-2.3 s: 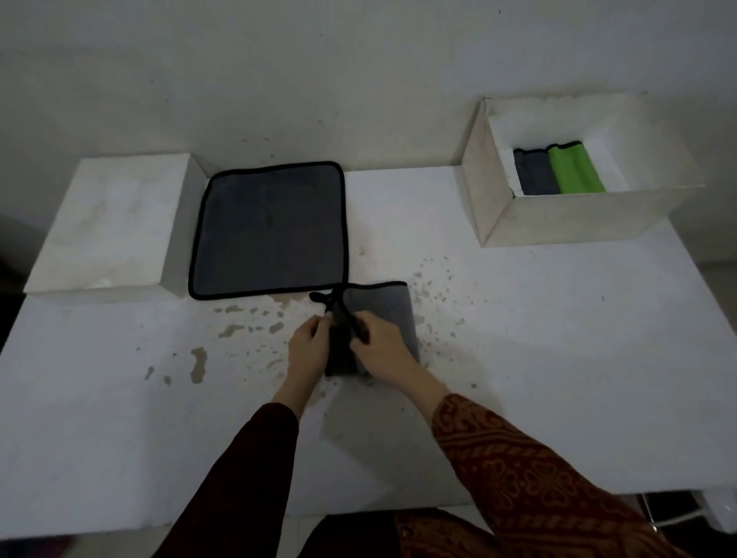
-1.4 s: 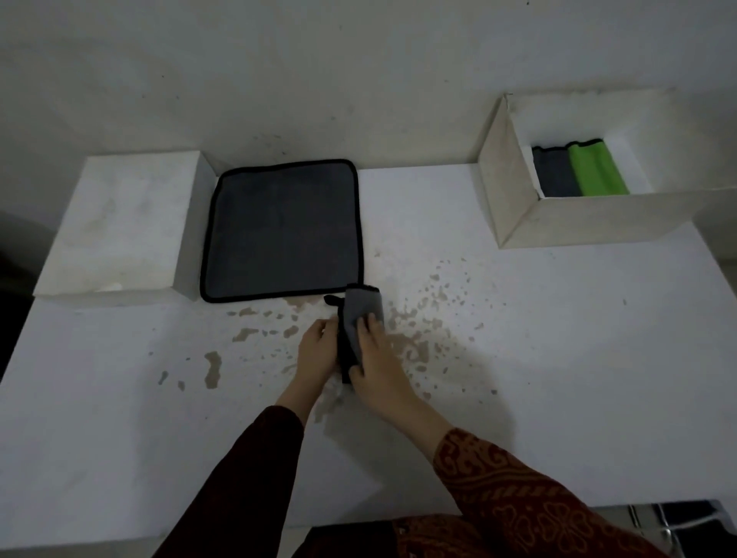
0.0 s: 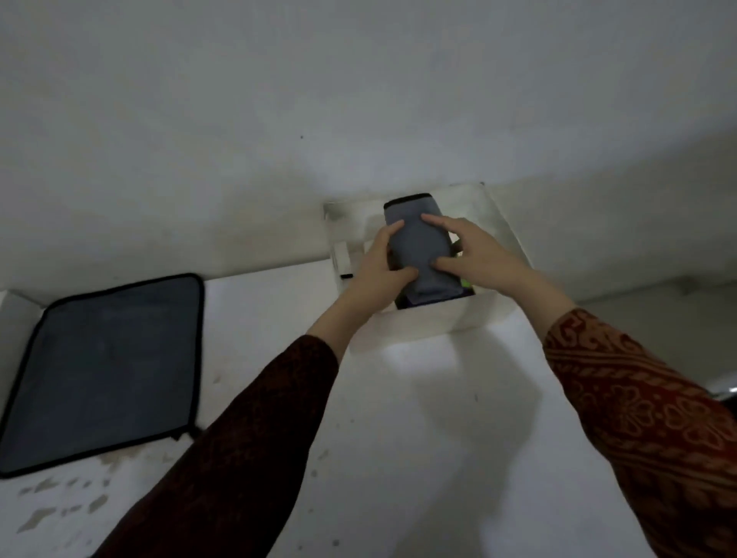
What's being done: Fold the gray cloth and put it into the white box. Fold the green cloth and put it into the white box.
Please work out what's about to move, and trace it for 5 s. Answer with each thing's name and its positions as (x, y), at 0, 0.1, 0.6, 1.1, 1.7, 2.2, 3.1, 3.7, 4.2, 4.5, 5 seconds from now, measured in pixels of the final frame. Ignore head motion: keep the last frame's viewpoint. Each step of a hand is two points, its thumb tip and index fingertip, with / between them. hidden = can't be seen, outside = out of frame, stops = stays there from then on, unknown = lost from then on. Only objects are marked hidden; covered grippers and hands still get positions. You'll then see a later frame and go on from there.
gray cloth with black trim: (419, 250) (438, 249) (468, 236) (473, 244) (467, 246) stops
green cloth with gray reverse: (106, 370) (106, 370) (106, 370) (106, 370) (106, 370) (106, 370) (127, 358) (129, 357) (196, 388) (229, 484) (253, 446)
left hand: (415, 268)/(403, 222) (432, 265)/(421, 227) (458, 258)/(450, 228) (465, 261)/(467, 227) (422, 249)/(429, 217) (186, 394)/(179, 349) (112, 466)/(116, 432) (84, 452)/(91, 429) (48, 492)/(69, 474) outside (105, 472)/(106, 483)
right hand: (431, 261)/(423, 215) (446, 259)/(437, 217) (467, 267)/(465, 256) (465, 276)/(460, 258) (447, 267)/(447, 253) (227, 367)/(229, 350) (179, 432)/(172, 408) (188, 417)/(168, 417) (258, 437)/(250, 432) outside (310, 409)/(315, 401)

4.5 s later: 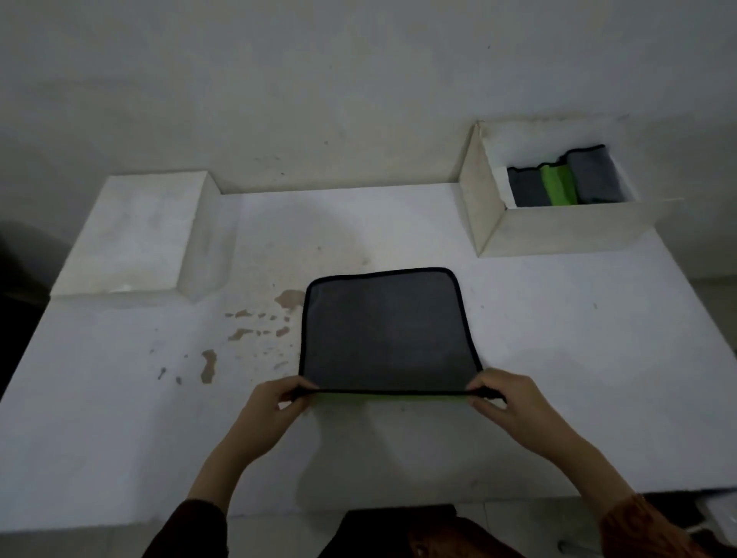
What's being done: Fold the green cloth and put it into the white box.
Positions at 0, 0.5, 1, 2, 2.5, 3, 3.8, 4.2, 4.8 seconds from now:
green cloth with gray reverse: (388, 336) (390, 324) (388, 319) (347, 315) (349, 319) (349, 313) (365, 309) (472, 229) (514, 180)
left hand: (312, 395)/(324, 395) (304, 306)/(307, 313) (309, 284)/(308, 291) (311, 310)/(322, 317) (311, 320)/(315, 321) (319, 319)/(311, 298) (347, 289)/(351, 286) (468, 217)/(447, 179) (533, 194)/(518, 178)
right hand: (469, 401)/(465, 399) (459, 288)/(462, 284) (448, 279)/(457, 278) (351, 309)/(348, 289) (366, 316)/(381, 306) (374, 319)/(372, 310) (376, 305)/(370, 279) (489, 238)/(483, 196) (527, 188)/(516, 168)

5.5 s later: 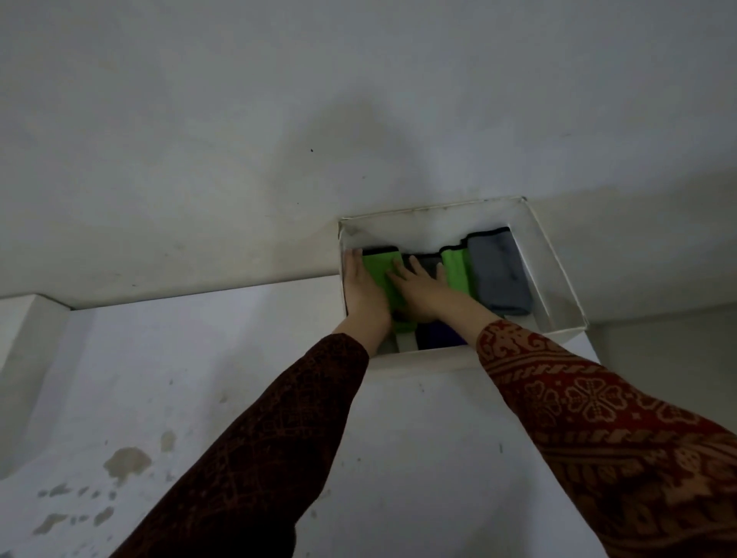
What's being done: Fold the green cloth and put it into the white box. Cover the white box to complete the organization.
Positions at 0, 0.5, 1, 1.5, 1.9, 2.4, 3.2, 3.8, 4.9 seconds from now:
white box lid: (18, 374) (18, 374) (18, 374) (19, 373) (15, 377) (93, 369) (348, 366) (378, 326) (445, 233)
left hand: (393, 318)/(369, 274) (220, 378)/(214, 345) outside outside outside outside (196, 438)/(246, 411) (301, 449)/(270, 424) (371, 271)/(353, 251)
right hand: (391, 312)/(388, 269) (291, 327)/(287, 298) outside/(17, 439) outside/(24, 418) outside/(9, 420) (29, 471)/(67, 437) (441, 497)/(422, 460) (468, 526)/(478, 446) (562, 232)/(548, 230)

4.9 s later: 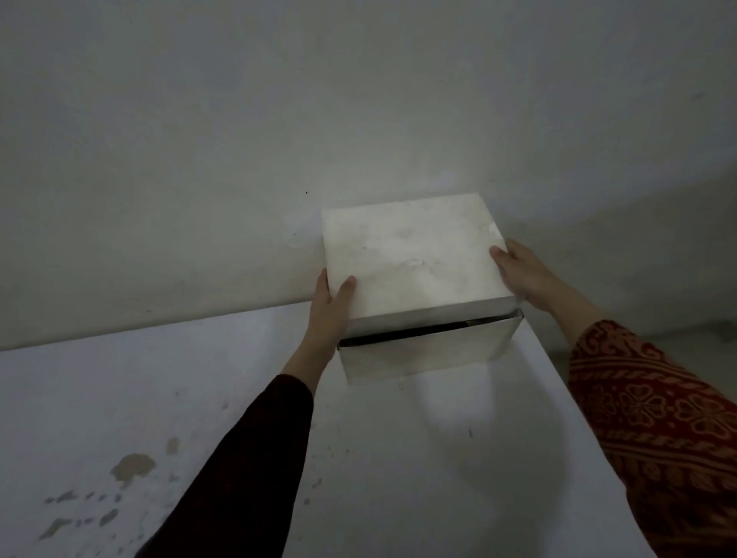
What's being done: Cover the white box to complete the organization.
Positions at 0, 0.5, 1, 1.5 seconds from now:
white box lid: (415, 259) (414, 267) (415, 277) (413, 284)
left hand: (352, 274)/(339, 264) (353, 283)/(339, 276) (347, 295)/(332, 281) (369, 314)/(346, 287)
right hand: (491, 244)/(485, 246) (497, 256)/(493, 258) (500, 266)/(495, 259) (469, 283)/(484, 259)

